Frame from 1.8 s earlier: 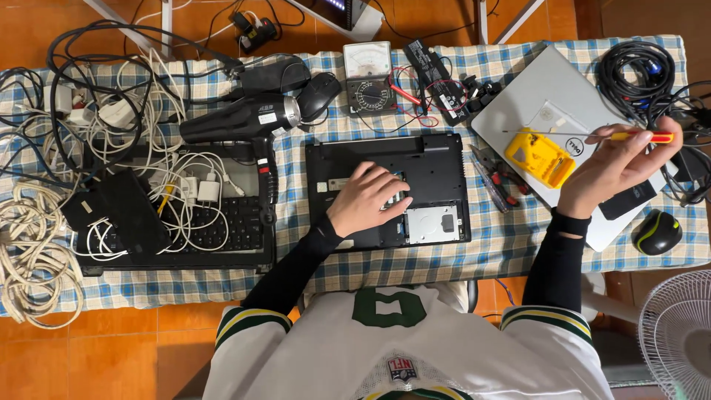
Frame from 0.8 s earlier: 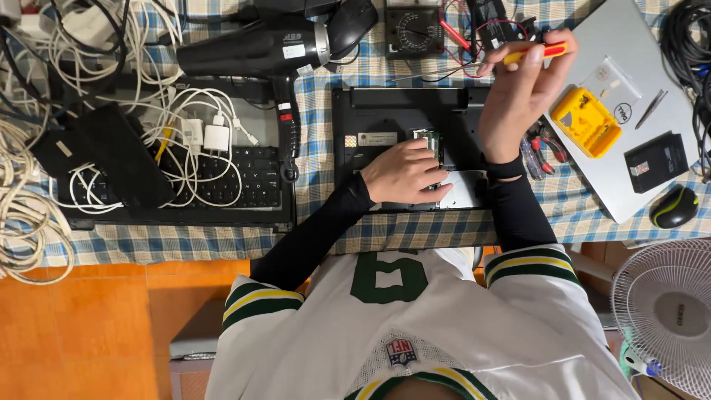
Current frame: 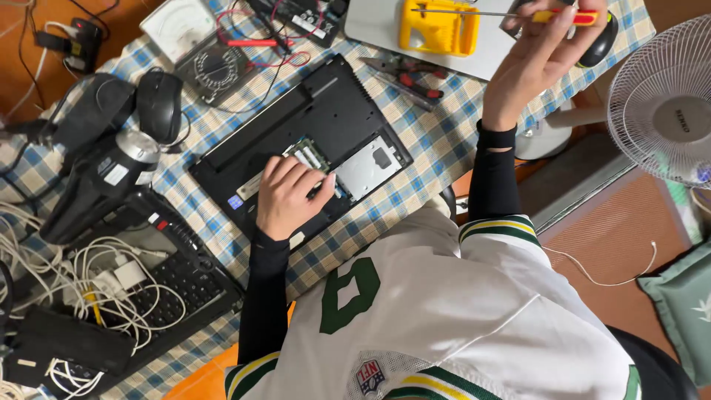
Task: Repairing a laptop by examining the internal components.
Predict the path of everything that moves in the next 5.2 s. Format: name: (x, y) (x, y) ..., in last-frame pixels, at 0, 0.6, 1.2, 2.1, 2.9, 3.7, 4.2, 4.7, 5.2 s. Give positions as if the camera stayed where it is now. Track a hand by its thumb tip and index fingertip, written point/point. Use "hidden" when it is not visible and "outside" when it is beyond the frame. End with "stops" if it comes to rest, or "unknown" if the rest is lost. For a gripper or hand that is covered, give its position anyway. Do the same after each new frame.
red and yellow screwdriver: (535, 16) (513, 39) (491, 56) (499, 62) (498, 57) (479, 64) (485, 66) (486, 64) (494, 65)
left hand: (332, 175)/(318, 182) (261, 203)/(227, 194) (267, 205)/(235, 192) (264, 208)/(235, 197) (265, 208)/(239, 197) (265, 216)/(238, 209) (265, 217)/(238, 210) (266, 216)/(239, 208) (266, 214)/(241, 205)
right hand: (567, 18)/(577, 1) (529, 38)/(540, 34) (499, 61)/(510, 60) (517, 60)/(522, 59) (516, 58)/(523, 56) (496, 62)/(501, 64) (505, 67)/(507, 67) (508, 62)/(510, 64) (514, 65)/(519, 62)

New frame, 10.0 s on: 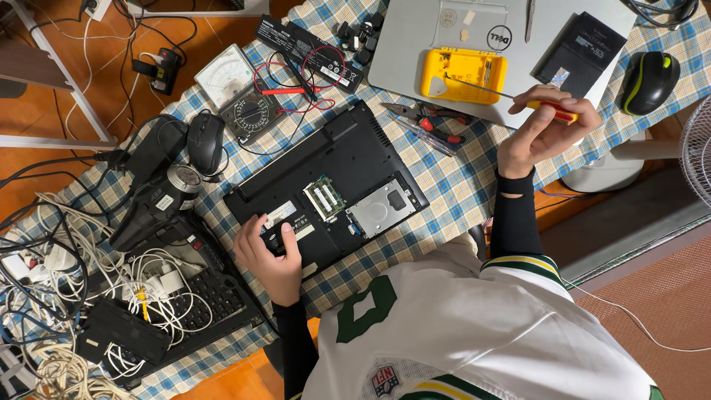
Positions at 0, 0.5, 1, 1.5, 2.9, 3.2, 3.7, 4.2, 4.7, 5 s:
red and yellow screwdriver: (527, 102) (527, 104) (529, 102) (531, 101) (533, 97) (533, 96) (534, 95) (537, 94) (529, 87) (539, 89)
right hand: (547, 104)/(561, 101) (548, 105)/(561, 103) (550, 106)/(562, 103) (551, 107)/(564, 103) (555, 100)/(567, 96) (556, 99)/(567, 95) (557, 97)/(570, 93) (559, 97)/(573, 93) (548, 91)/(558, 89) (560, 93)/(570, 87)

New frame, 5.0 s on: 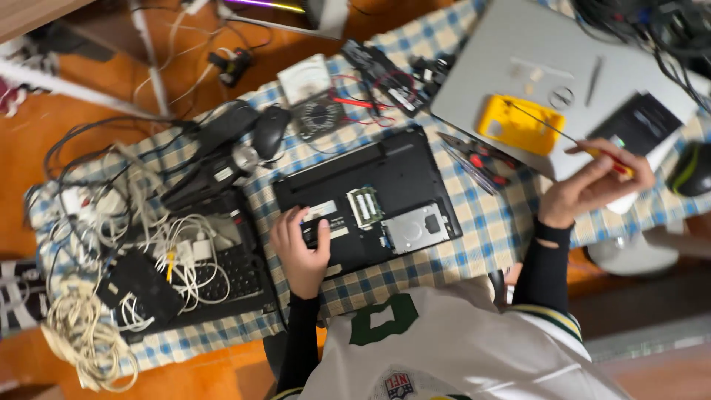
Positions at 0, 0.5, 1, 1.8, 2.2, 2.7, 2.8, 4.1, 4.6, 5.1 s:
red and yellow screwdriver: (587, 149) (582, 147) (586, 149) (576, 124) (551, 123) (538, 133) (542, 130) (589, 119) (587, 121) (609, 127)
left hand: (321, 223)/(303, 211) (319, 228)/(301, 216) (313, 222)/(287, 208) (269, 265)/(245, 250) (213, 253)/(197, 246) (154, 258)/(141, 250) (136, 267)/(124, 259) (253, 181)/(250, 175) (251, 180)/(249, 178) (252, 172)/(259, 161)
right hand: (606, 156)/(617, 152) (606, 154)/(611, 152) (613, 153)/(614, 155) (605, 127)/(615, 122) (581, 124)/(591, 122) (564, 134)/(572, 131) (567, 135)/(575, 130) (622, 126)/(633, 119) (619, 130)/(629, 120) (646, 137)/(663, 123)

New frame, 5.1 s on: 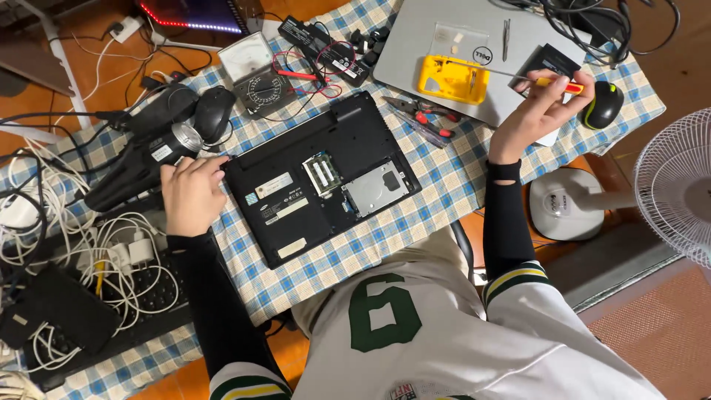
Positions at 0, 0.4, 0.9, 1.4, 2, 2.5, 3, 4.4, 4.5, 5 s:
red and yellow screwdriver: (538, 81) (529, 82) (505, 72) (437, 60) (434, 40) (423, 60) (420, 64) (414, 71) (417, 66) (412, 71)
left hand: (221, 172)/(228, 160) (232, 189)/(229, 174) (236, 192)/(231, 178) (240, 193)/(231, 174) (245, 189)/(234, 172) (236, 199)/(226, 184) stops
right hand: (567, 82)/(575, 70) (554, 78)/(563, 67) (532, 67)/(537, 57) (467, 46)/(467, 34) (456, 27)/(459, 14) (439, 47)/(443, 38) (436, 49)/(441, 42) (427, 55)/(432, 49) stops

